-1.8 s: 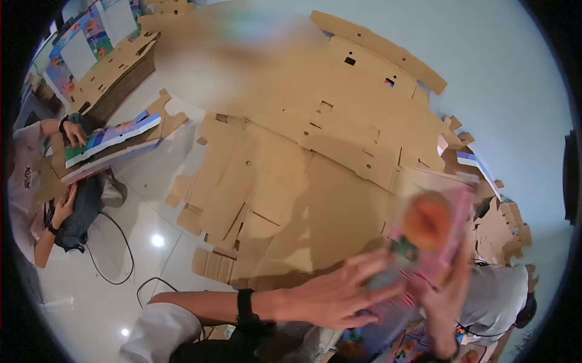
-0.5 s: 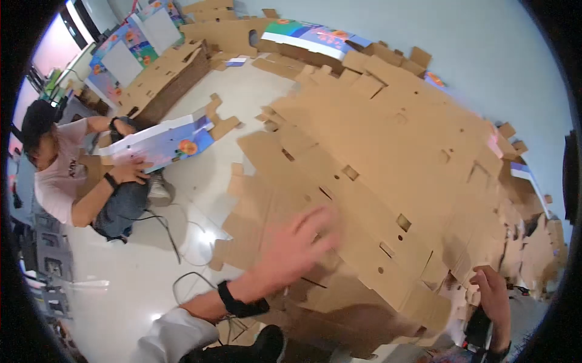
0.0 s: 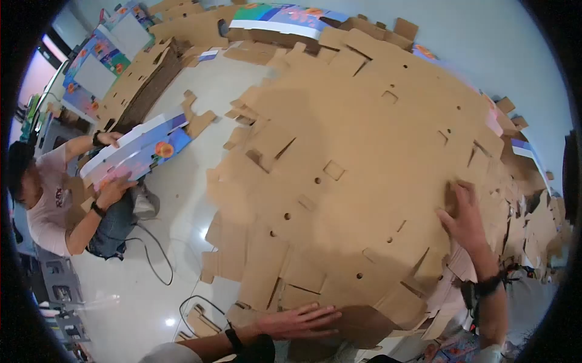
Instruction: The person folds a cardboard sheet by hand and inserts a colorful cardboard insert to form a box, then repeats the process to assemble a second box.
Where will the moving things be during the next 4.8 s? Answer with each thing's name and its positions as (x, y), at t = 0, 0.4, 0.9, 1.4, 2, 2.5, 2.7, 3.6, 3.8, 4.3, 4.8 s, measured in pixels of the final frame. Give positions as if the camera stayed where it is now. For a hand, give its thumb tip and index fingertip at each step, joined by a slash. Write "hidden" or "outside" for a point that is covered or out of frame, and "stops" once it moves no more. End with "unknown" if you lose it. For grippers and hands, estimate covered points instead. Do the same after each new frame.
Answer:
peach-print cardboard box blank: (364, 177) (370, 180) (366, 192) (380, 217) (400, 190) (393, 184) (394, 187) (394, 216) (398, 220) (397, 222) (391, 225)
left hand: (308, 334)/(337, 331) (316, 344)/(343, 344) (297, 317)/(321, 313) (302, 310)/(304, 301) (291, 182)/(294, 165) (278, 245)/(289, 218) (299, 259)/(320, 228) (308, 285)/(334, 260) (305, 280)/(328, 259) (318, 279)/(337, 254) (330, 292)/(351, 267)
right hand: (443, 211)/(454, 184) (424, 149)/(436, 134) (436, 183)/(446, 170) (442, 237)/(450, 235) (456, 241)/(457, 229) (451, 282)/(459, 274) (428, 299)/(443, 280) (443, 298)/(447, 279) (454, 309)/(456, 289) (472, 292)/(482, 274) (409, 302)/(415, 298)

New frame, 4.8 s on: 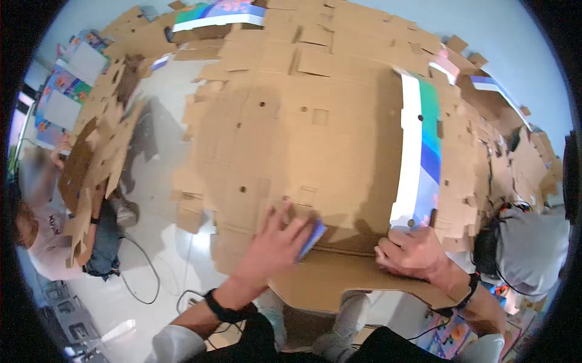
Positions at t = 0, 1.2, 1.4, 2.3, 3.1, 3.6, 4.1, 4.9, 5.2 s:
peach-print cardboard box blank: (341, 172) (343, 161) (352, 168) (354, 167) (367, 174) (357, 170) (360, 161) (355, 160) (356, 157)
left hand: (298, 253)/(311, 223) (261, 249)/(275, 222) (326, 274)/(331, 251) (348, 260)/(385, 239) (340, 260)/(379, 252) (343, 252)/(384, 234) (351, 242)/(385, 227) (297, 208)/(290, 182) (288, 193)/(285, 165)
right hand: (382, 251)/(386, 244) (411, 221)/(433, 190) (390, 227)/(414, 189) (412, 206)/(412, 179) (438, 188)/(431, 173) (416, 126)/(413, 117) (422, 151)/(422, 129) (356, 211)/(334, 194) (359, 209)/(335, 193)

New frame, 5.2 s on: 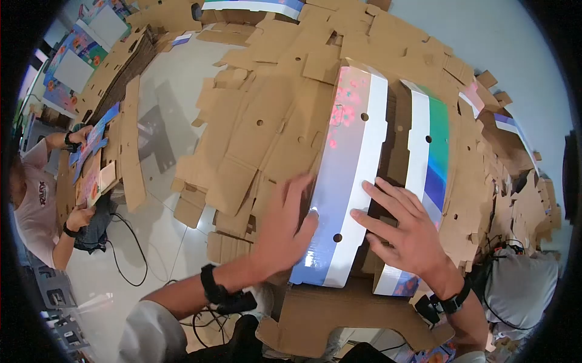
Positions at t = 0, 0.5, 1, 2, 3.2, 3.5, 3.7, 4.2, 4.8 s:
peach-print cardboard box blank: (384, 181) (387, 178) (386, 190) (390, 191) (389, 198) (392, 193) (395, 197) (396, 201) (392, 245)
left hand: (305, 206)/(306, 175) (340, 111)/(338, 102) (316, 199)/(341, 169) (299, 256)/(279, 184) (322, 228)/(318, 205) (321, 223)/(330, 191) (317, 241)/(347, 217) (385, 248)/(401, 229) (368, 288)/(388, 272)
right hand: (376, 234)/(356, 215) (375, 235)/(358, 213) (381, 237)/(362, 215) (440, 251)/(446, 250) (416, 264)/(425, 262) (414, 250)/(421, 243) (430, 254)/(433, 250) (423, 243)/(436, 219) (377, 310)/(385, 308)

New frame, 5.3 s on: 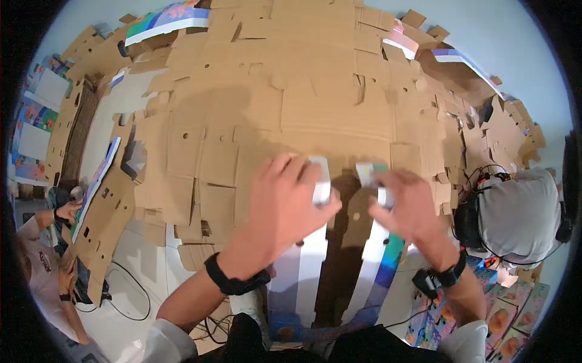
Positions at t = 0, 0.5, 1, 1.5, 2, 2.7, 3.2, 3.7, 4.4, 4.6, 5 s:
peach-print cardboard box blank: (338, 231) (341, 239) (339, 242) (338, 266) (332, 260) (322, 207) (322, 200) (310, 187) (318, 157) (318, 157) (345, 161)
left hand: (324, 194)/(316, 172) (275, 166)/(267, 155) (295, 177)/(290, 161) (282, 210)/(281, 202) (282, 258)/(265, 218) (259, 141)/(259, 136) (277, 150)/(260, 111) (291, 172)/(277, 114) (204, 54)/(229, 36) (202, 147)/(214, 109) (297, 243)/(284, 181)
right hand: (373, 199)/(377, 178) (417, 178)/(423, 171) (395, 177)/(391, 168) (426, 208)/(404, 206) (404, 231)/(397, 215) (393, 134)/(404, 160) (383, 131)/(396, 120) (342, 169)/(358, 107) (369, 55)/(357, 45) (365, 114)/(352, 101) (283, 167)/(326, 102)

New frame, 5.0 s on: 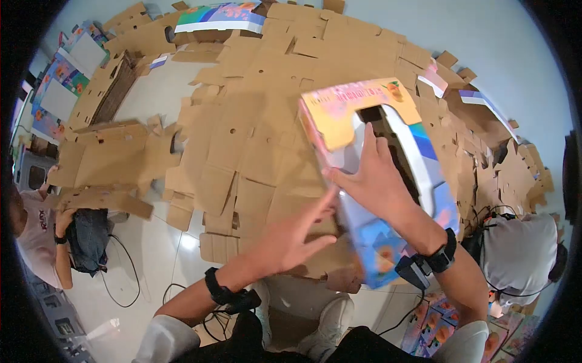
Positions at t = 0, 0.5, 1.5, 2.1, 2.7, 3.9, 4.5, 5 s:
peach-print cardboard box blank: (382, 177) (467, 157) hidden hidden hidden hidden hidden hidden
die-cut cardboard sheet: (114, 163) (114, 163) (114, 163) (114, 163) (114, 163) (331, 63) (313, 86) (345, 151)
left hand: (332, 241)/(331, 186) (313, 247)/(331, 222) (316, 244)/(332, 220) (308, 239)/(320, 217) (305, 237)/(321, 219) (263, 145)/(268, 115) (322, 194)/(299, 149) (369, 340)/(393, 307)
right hand: (331, 174)/(373, 126) (458, 221)/(484, 155) unknown

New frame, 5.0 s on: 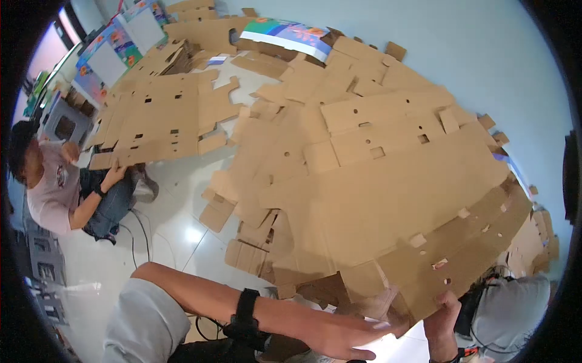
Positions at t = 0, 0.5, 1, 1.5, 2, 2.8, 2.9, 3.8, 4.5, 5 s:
die-cut cardboard sheet: (391, 200) (436, 218) (394, 196) (405, 182) (379, 173) (375, 186) (377, 191) (385, 211) (396, 215) (382, 215)
left hand: (370, 360)/(395, 336) (336, 212)/(327, 198) (325, 255)/(312, 258) (320, 274)/(322, 253) (305, 230)/(308, 212) (306, 244)/(325, 208) (303, 245)/(321, 216) (319, 277)/(341, 244) (328, 279)/(344, 240) (319, 276)/(341, 248)
right hand: (440, 298)/(436, 271) (498, 307)/(495, 311) (462, 271)/(464, 267) (482, 286)/(483, 280) (448, 249)/(457, 238) (401, 256)/(415, 231) (408, 262)/(411, 247) (435, 257)/(435, 261) (442, 304)/(445, 297) (390, 282)/(396, 279)

